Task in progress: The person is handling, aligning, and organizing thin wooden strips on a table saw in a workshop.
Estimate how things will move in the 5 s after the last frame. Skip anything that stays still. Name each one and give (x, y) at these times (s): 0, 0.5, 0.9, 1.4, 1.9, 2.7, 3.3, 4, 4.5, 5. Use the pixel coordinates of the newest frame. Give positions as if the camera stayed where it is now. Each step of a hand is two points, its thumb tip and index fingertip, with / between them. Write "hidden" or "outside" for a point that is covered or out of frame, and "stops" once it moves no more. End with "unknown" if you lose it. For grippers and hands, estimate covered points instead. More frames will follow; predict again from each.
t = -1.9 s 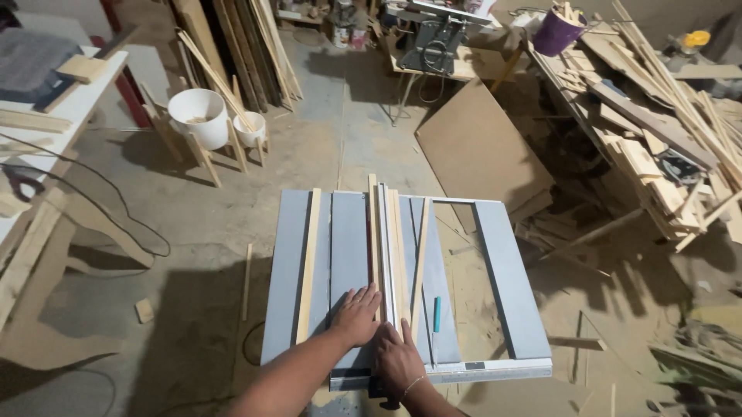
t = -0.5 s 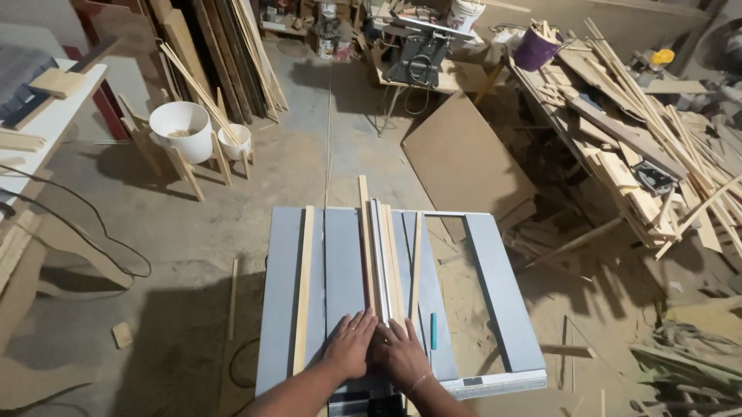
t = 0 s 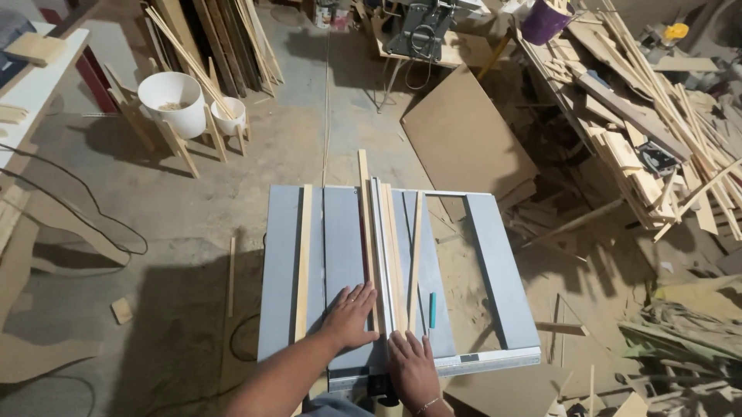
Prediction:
grooved wooden strip: (369, 237) (368, 228) (364, 220) (363, 212) (362, 206) (362, 200) (362, 192) (367, 194) (367, 187) (366, 179)
left hand: (378, 336)/(377, 290) (376, 323)/(375, 279) (373, 313)/(372, 270) (371, 303)/(370, 260) (369, 296)/(369, 254) (370, 286)/(368, 245) (361, 277)/(364, 253) (370, 265)/(366, 257) (372, 257)/(369, 244) (369, 243)/(367, 234)
right hand: (390, 361)/(388, 338) (389, 366)/(388, 341) (387, 364)/(387, 338) (385, 364)/(385, 338) (384, 365)/(385, 337) (384, 365)/(384, 338) (378, 258)/(382, 237) (356, 186)/(365, 188) (356, 180)/(365, 183) (358, 173)/(365, 176)

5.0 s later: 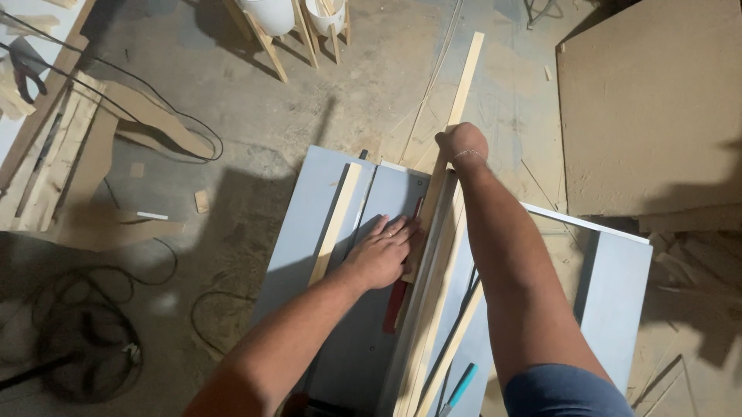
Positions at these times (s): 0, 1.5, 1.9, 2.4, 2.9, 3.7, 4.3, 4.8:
grooved wooden strip: (442, 160) (468, 299) outside outside outside (443, 365) (429, 367) (429, 367)
square pine strip: (320, 266) (320, 266) (320, 266) (320, 266) (320, 266) (312, 290) (327, 352) outside
thin wooden offcut strip: hidden hidden (425, 344) (416, 367) (443, 379) hidden hidden hidden
left hand: (405, 264)/(411, 244) (428, 403)/(424, 399) outside outside/(377, 415) outside (292, 366)/(283, 369) outside/(311, 409) outside
right hand: (437, 143)/(449, 147) (479, 279)/(464, 281) outside/(493, 409) outside outside outside/(397, 416) outside outside

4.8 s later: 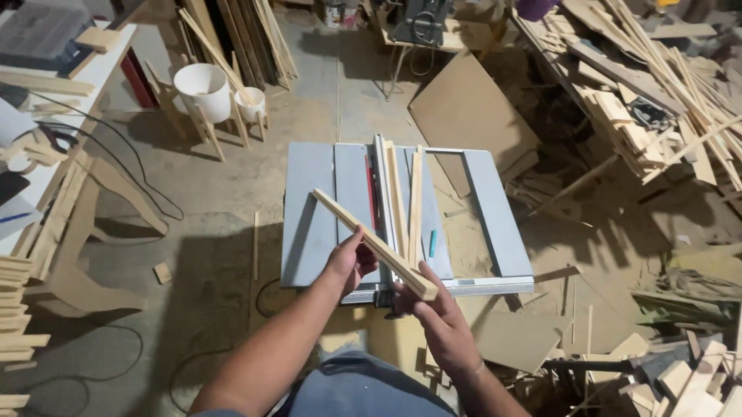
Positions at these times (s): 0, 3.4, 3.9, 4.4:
square pine strip: (371, 241) (387, 276) (389, 276) (387, 264)
left hand: (363, 225)/(371, 243) (382, 244)/(378, 220) stops

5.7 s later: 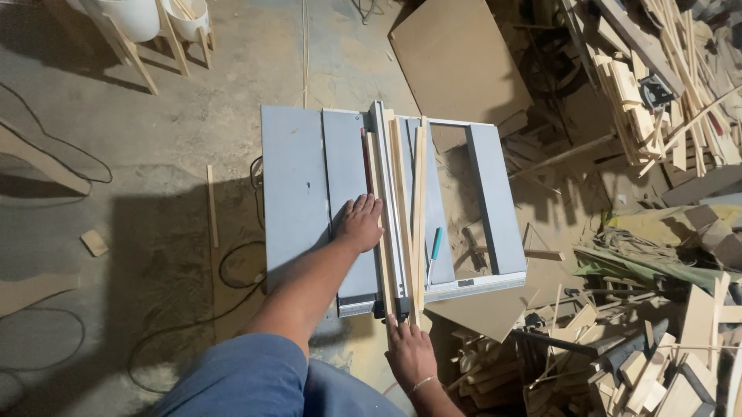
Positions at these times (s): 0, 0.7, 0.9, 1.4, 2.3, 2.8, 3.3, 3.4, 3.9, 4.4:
square pine strip: (380, 229) (378, 211) (378, 206) (377, 196) (374, 178) (379, 173) (377, 153) (375, 150) (373, 151) (371, 139)
left hand: (383, 228)/(379, 198) (381, 213)/(377, 186) (380, 215)/(378, 188) (382, 239)/(381, 210) (372, 285)/(384, 241) (383, 283)/(381, 239) (362, 263)/(374, 229) (362, 259)/(374, 226) (387, 248)/(380, 208) (385, 235)/(378, 196)
right hand: (391, 350)/(391, 314) (385, 339)/(379, 296) (384, 334)/(380, 291) (382, 320)/(377, 277) (376, 284)/(371, 258) (382, 268)/(383, 260) (386, 253)/(380, 244) (386, 250)/(381, 239) (398, 281)/(396, 272) (397, 292)/(396, 273)

